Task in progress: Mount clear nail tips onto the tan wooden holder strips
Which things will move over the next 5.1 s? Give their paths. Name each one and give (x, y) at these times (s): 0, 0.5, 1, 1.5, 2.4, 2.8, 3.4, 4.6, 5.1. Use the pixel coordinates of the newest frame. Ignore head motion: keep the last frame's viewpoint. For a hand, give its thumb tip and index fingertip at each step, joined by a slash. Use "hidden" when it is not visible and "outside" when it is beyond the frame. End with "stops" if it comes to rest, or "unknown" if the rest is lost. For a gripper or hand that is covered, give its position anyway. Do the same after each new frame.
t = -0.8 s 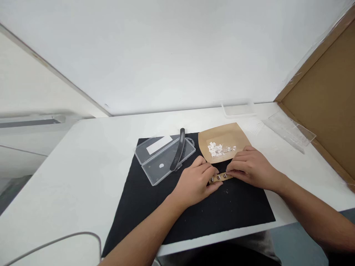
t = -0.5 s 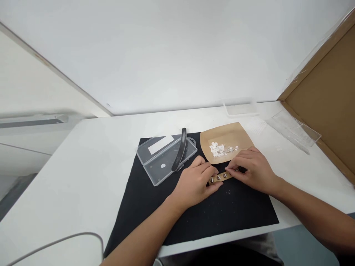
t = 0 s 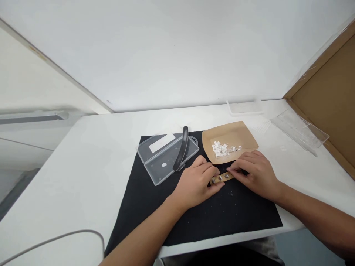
small metal nail stand: hidden hidden hidden hidden (220, 178) (220, 178) (220, 178) (221, 179) (228, 179)
left hand: (222, 181)/(217, 178) (221, 181)/(216, 178) (222, 182)/(216, 179) (222, 181)/(217, 178) (222, 182)/(217, 177) (222, 183)/(217, 177) (223, 185)/(218, 176) (223, 182)/(223, 183) (228, 182)/(226, 185)
right hand: (232, 167)/(235, 172) (230, 169)/(231, 173) (233, 170)/(232, 172) (234, 176)/(232, 176) (241, 173)/(236, 168) (241, 172)/(237, 165) (241, 174)/(237, 170) (240, 176)/(237, 175) (237, 185)/(234, 174)

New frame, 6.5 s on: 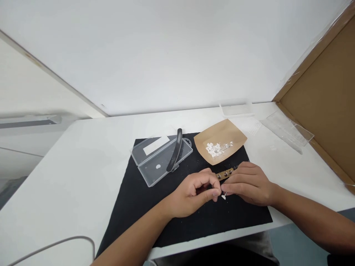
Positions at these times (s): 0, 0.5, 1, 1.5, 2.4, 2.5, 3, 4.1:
small metal nail stand: (224, 195) (224, 196) (220, 184) (220, 174) (220, 171) (220, 172) (223, 177) (212, 180)
left hand: (222, 192)/(217, 198) (206, 168)/(207, 180) (210, 158)/(209, 160) (208, 154)/(211, 153) (208, 155)/(213, 152) (212, 161)/(216, 158) (223, 183)/(226, 178) (212, 180)/(217, 180)
right hand: (229, 191)/(222, 191) (225, 194)/(223, 192) (226, 185)/(225, 187) (226, 175)/(222, 177) (224, 173)/(222, 173) (224, 173)/(223, 173) (222, 178)/(223, 178) (224, 180)/(221, 177)

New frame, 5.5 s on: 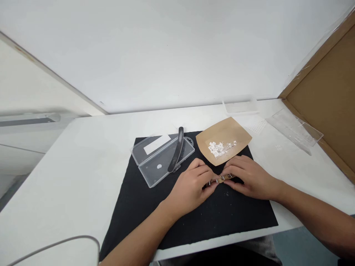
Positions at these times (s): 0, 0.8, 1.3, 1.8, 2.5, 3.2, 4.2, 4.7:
clear plastic nail tip sprue: hidden (253, 163) (253, 163) (253, 163) (253, 163) (253, 163) (253, 163) (262, 146)
right hand: (226, 181)/(223, 178) (303, 120)/(296, 117) (287, 129)/(289, 128) (288, 128)/(291, 128) (292, 132)/(301, 127) (303, 128)/(307, 124) (264, 165)/(258, 155) (269, 150)/(264, 150)

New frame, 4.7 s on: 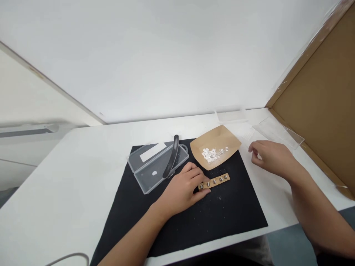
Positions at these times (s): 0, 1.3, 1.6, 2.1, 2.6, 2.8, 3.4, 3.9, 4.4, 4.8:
clear plastic nail tip sprue: (251, 151) (222, 177) (224, 180) (224, 175) (245, 151) (237, 142) hidden hidden hidden hidden
clear nail tip: hidden (216, 180) (217, 183) (216, 181) (208, 170) (205, 167) (206, 168) (212, 176) (215, 174) (222, 160)
left hand: (209, 189)/(210, 183) (215, 186)/(216, 179) (217, 188)/(219, 181) (213, 185)/(220, 180) (204, 174)/(210, 171) (201, 171)/(208, 165) (202, 171)/(207, 168) (213, 179)/(211, 182) (212, 179)/(217, 175) (180, 157)/(170, 155)
right hand: (258, 155)/(253, 155) (220, 184)/(219, 183) (221, 187)/(221, 185) (221, 184)/(222, 182) (247, 159)/(246, 156) (257, 160)/(255, 159) (259, 154)/(256, 150) (213, 184)/(209, 178) (222, 172)/(215, 175) (226, 161)/(223, 163)

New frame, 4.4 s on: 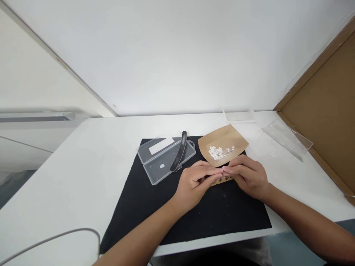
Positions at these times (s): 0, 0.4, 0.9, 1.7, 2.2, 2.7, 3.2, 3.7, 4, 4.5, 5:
curved dark nail file: (181, 151) (182, 148) (207, 143) (221, 152) (220, 154) (220, 152) stops
clear nail tip: (223, 171) (230, 158) (228, 154) (223, 152) (221, 155) (220, 157) (221, 155) (221, 153) (221, 156) (226, 148) (221, 155)
left hand: (220, 175)/(225, 172) (187, 153)/(178, 150) (198, 152)/(202, 147) (215, 163)/(221, 160) stops
right hand: (229, 169)/(223, 171) (233, 159)/(231, 161) (232, 155)/(231, 158) (227, 153)/(229, 159) (225, 154)/(228, 162) (223, 154)/(228, 162) (225, 152)/(229, 161) (226, 152)/(230, 160) (224, 154)/(229, 163) (229, 150)/(233, 158) (225, 153)/(230, 162)

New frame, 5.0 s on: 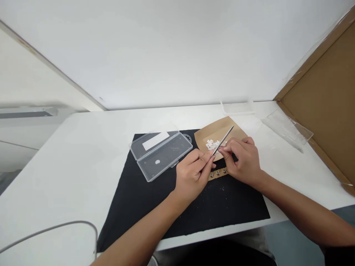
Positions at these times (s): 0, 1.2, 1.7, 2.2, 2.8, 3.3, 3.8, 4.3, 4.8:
clear nail tip: (219, 149) (219, 148) (219, 149) (218, 150) (219, 148) (224, 146) (226, 145) (226, 146) (229, 143)
left hand: (212, 157)/(219, 153) (212, 157)/(218, 154) (213, 157)/(219, 160) (213, 158)/(219, 158) (211, 158)/(217, 155) (210, 158)/(216, 151) (211, 158)/(218, 148) (203, 153)/(207, 142) (212, 160)/(220, 154)
right hand: (223, 147)/(228, 156) (222, 148)/(227, 157) (223, 147)/(228, 157) (222, 148)/(228, 158) (224, 147)/(229, 157) (227, 145)/(231, 153) (229, 146)/(232, 151) (228, 147)/(232, 151) (231, 145)/(233, 148)

